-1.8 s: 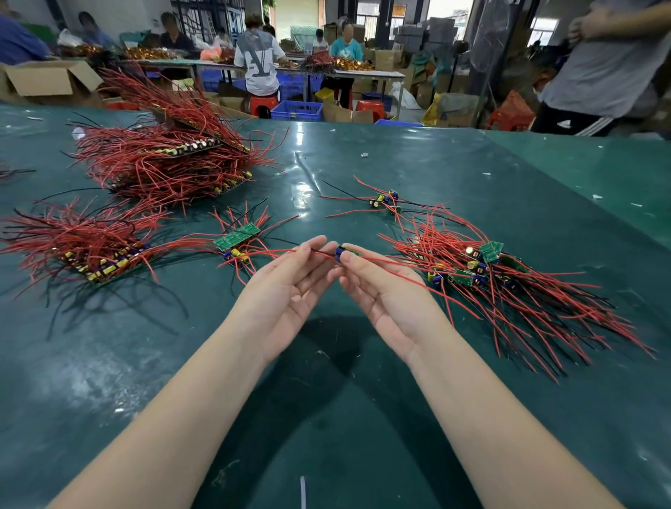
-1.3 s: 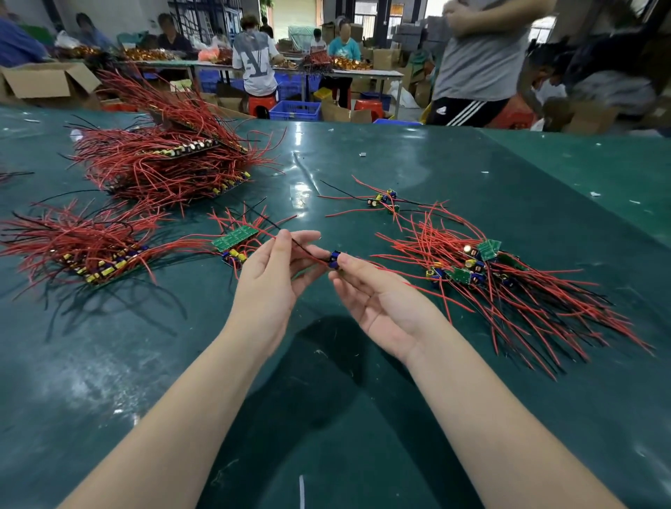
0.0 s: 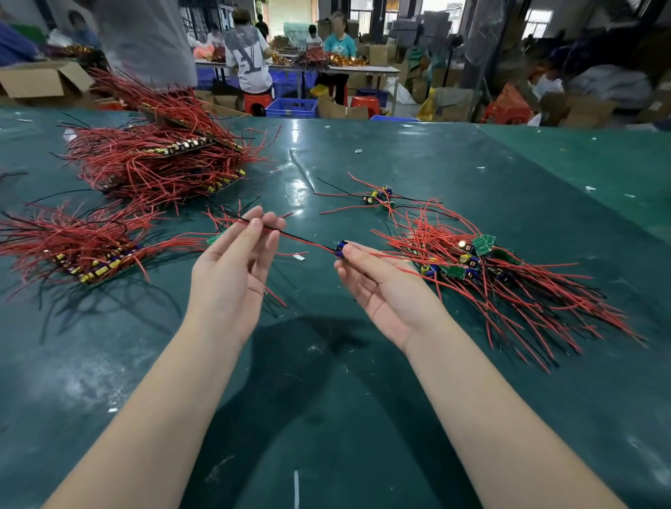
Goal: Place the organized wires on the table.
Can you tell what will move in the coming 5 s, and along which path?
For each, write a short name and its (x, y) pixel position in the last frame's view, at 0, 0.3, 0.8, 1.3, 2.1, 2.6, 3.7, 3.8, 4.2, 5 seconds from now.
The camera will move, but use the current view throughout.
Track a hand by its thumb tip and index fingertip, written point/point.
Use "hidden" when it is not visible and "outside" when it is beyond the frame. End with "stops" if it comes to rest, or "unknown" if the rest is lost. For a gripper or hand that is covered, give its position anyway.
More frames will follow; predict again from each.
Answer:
small circuit board with red and black wires: (342, 249) (344, 246) (336, 247) (338, 243) (323, 253) (327, 247) (336, 248) (337, 251) (340, 260) (342, 251)
left hand: (256, 221)/(264, 212) (248, 215)/(262, 210) (243, 218)/(256, 215) (266, 227)/(270, 220) (311, 253)/(301, 225) (298, 237)/(305, 227) (293, 234)/(297, 237) (293, 236)/(300, 239) (256, 225)/(261, 253) (260, 221)/(273, 215)
right hand: (341, 252)/(338, 248) (344, 249)/(342, 245) (344, 250)/(334, 246) (338, 248)/(335, 241) (323, 260)/(323, 249) (326, 254)/(323, 245) (339, 248)/(341, 235) (339, 252)/(339, 240) (340, 259)/(339, 253) (341, 249)/(340, 247)

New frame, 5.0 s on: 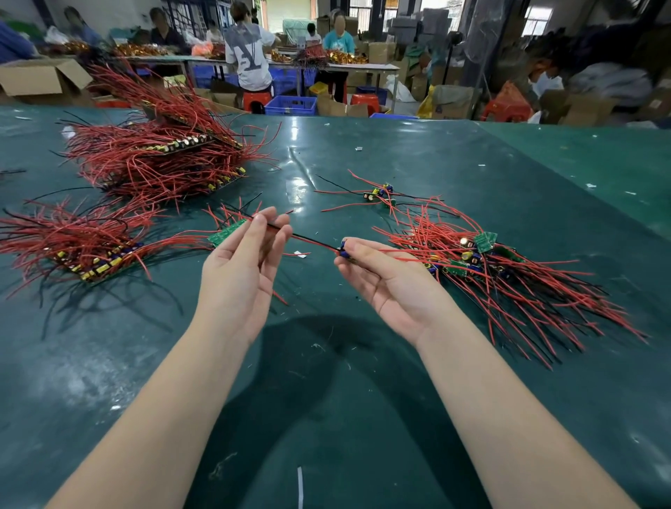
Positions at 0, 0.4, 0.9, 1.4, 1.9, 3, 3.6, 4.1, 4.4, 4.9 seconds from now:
small circuit board with red and black wires: (345, 249) (349, 249) (350, 252) (348, 241) (351, 238) (337, 249) (322, 243) (322, 240) (321, 238) (308, 233)
left hand: (263, 219)/(276, 213) (251, 219)/(273, 222) (260, 221)/(276, 231) (257, 231)/(271, 239) (273, 231)/(288, 233) (326, 242)/(337, 240) (312, 242)/(316, 229) (311, 239)/(316, 228) (309, 236)/(315, 226) (297, 230)/(302, 221)
right hand: (344, 247)/(342, 245) (350, 250)/(348, 245) (350, 250)/(350, 248) (349, 243)/(345, 238) (351, 237)/(342, 234) (336, 250)/(341, 243) (345, 252)/(348, 244) (352, 250)/(351, 242) (356, 244)/(355, 232) (388, 212)/(358, 217)

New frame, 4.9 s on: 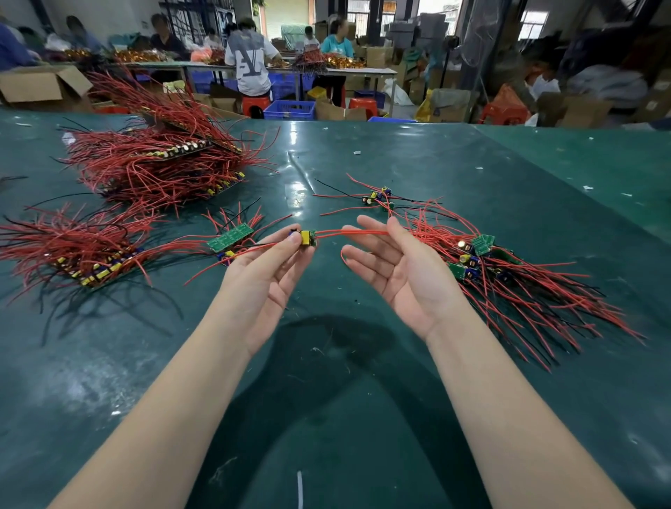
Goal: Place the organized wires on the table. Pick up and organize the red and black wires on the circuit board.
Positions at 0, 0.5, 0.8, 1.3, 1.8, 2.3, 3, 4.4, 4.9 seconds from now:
small circuit board with red and black wires: (306, 238) (306, 234) (332, 241) (498, 183) (458, 257) stops
small circuit board with red and black wires: (230, 255) (230, 255) (230, 255) (230, 255) (230, 255) hidden hidden (302, 246) (335, 260)
small circuit board with red and black wires: (222, 256) (222, 256) (222, 256) (222, 256) (222, 256) hidden hidden (297, 240) (324, 259)
left hand: (296, 235)/(300, 226) (298, 236)/(300, 221) (322, 253)/(327, 229) (348, 297)/(363, 285) (349, 298)/(365, 292) (278, 239)/(294, 234) (258, 258)/(265, 253) (296, 246)/(302, 246) (330, 260)/(329, 263)
right hand: (385, 217)/(356, 221) (382, 209)/(353, 221) (331, 251)/(326, 248) (479, 187)/(480, 175) (469, 260)/(466, 238) (425, 254)/(418, 249) (384, 261)/(370, 265) (339, 264)/(328, 253) unknown

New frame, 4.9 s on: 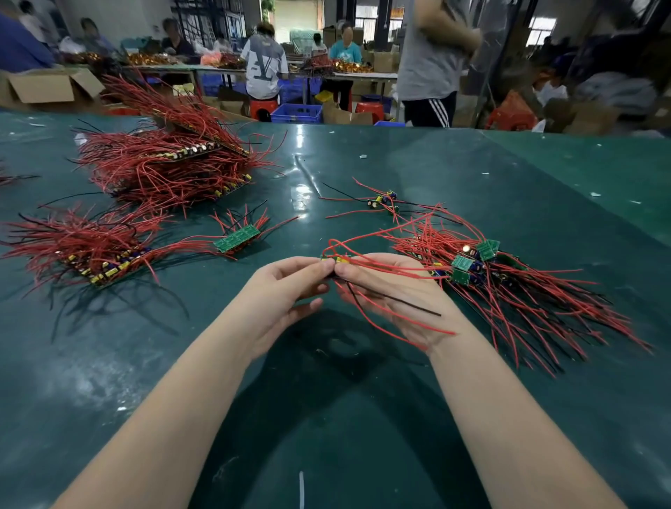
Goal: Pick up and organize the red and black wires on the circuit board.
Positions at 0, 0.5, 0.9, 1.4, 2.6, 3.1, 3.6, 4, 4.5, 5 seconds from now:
small circuit board with red and black wires: (341, 262) (342, 265) (348, 258) (358, 256) (333, 258) (330, 258) (328, 258) (323, 258) (329, 256) (334, 259)
small circuit board with red and black wires: (329, 261) (331, 267) (312, 254) hidden (194, 279) stops
left hand: (335, 263)/(334, 265) (331, 264)/(340, 271) (311, 241)/(321, 254) (229, 254)/(196, 224) (319, 258)/(330, 252) (318, 262)/(328, 252) (321, 258)/(324, 248) (321, 259)/(322, 246) (334, 263)/(332, 247) (328, 263)/(330, 254)

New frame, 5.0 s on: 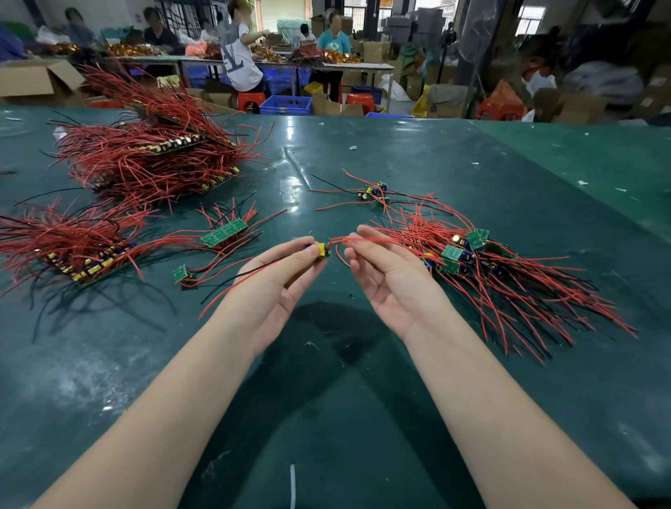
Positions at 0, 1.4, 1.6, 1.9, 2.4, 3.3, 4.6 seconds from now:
right hand: (347, 242)/(355, 230) (337, 243)/(334, 234) (340, 243)/(336, 235) (341, 242)/(346, 233) (344, 233)/(351, 235) (352, 239)/(358, 244) (365, 241)/(365, 237)

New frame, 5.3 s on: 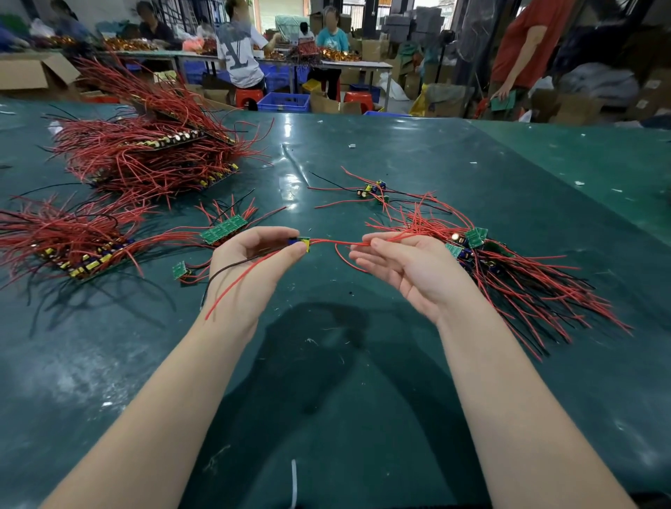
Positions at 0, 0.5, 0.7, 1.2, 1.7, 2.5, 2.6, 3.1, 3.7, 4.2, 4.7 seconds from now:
small circuit board with red and black wires: (301, 244) (302, 245) (295, 241) (314, 254) (305, 246) (309, 248) (311, 248) (311, 246) (322, 258) (329, 256) (328, 249)
left hand: (304, 247)/(299, 233) (303, 249)/(300, 234) (294, 246)/(293, 232) (312, 257)/(310, 243) (302, 248)/(303, 239) (306, 250)/(305, 239) (309, 252)/(305, 240) (310, 248)/(307, 235) (320, 260)/(318, 248) (320, 252)/(327, 244) (310, 243)/(319, 230)
right hand: (371, 245)/(362, 243) (374, 237)/(366, 240) (374, 234)/(362, 238) (379, 255)/(373, 262) (385, 239)/(378, 240) (406, 226)/(392, 230) (409, 222)/(394, 228) (349, 242)/(345, 235) (354, 261)/(352, 250) (334, 254)/(331, 250) (337, 251)/(338, 241)

